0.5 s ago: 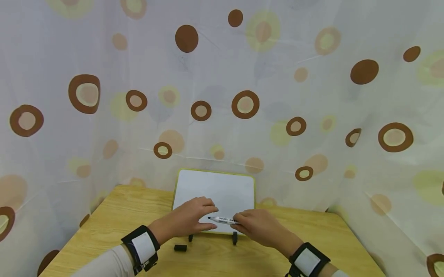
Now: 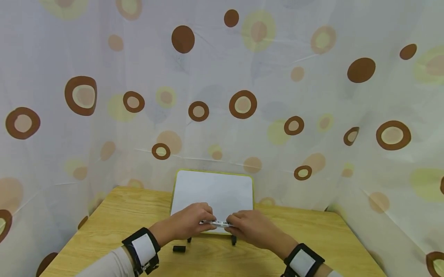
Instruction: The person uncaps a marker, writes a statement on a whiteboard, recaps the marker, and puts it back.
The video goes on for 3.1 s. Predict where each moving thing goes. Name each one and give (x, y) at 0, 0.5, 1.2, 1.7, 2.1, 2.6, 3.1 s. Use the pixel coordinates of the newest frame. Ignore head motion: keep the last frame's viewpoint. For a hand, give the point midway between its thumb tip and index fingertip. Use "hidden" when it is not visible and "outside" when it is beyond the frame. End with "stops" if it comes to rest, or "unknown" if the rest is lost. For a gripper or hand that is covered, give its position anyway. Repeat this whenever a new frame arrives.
white marker with black end: (221, 224) (224, 202) (230, 209) (233, 211) (241, 205) (235, 205) (232, 200)
left hand: (221, 223) (220, 206) (227, 211) (226, 209) (194, 179) (182, 177) (183, 180)
right hand: (233, 224) (235, 205) (225, 205) (225, 206) (232, 203) (227, 203) (223, 196)

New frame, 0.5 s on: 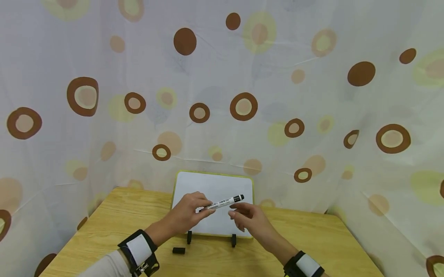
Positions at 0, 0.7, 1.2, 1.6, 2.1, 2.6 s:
white marker with black end: (225, 203) (231, 211) (233, 212) (241, 207) (236, 207) (232, 201)
left hand: (220, 208) (227, 213) (227, 211) (195, 180) (182, 179) (183, 181)
right hand: (235, 206) (226, 207) (226, 208) (232, 204) (227, 205) (224, 198)

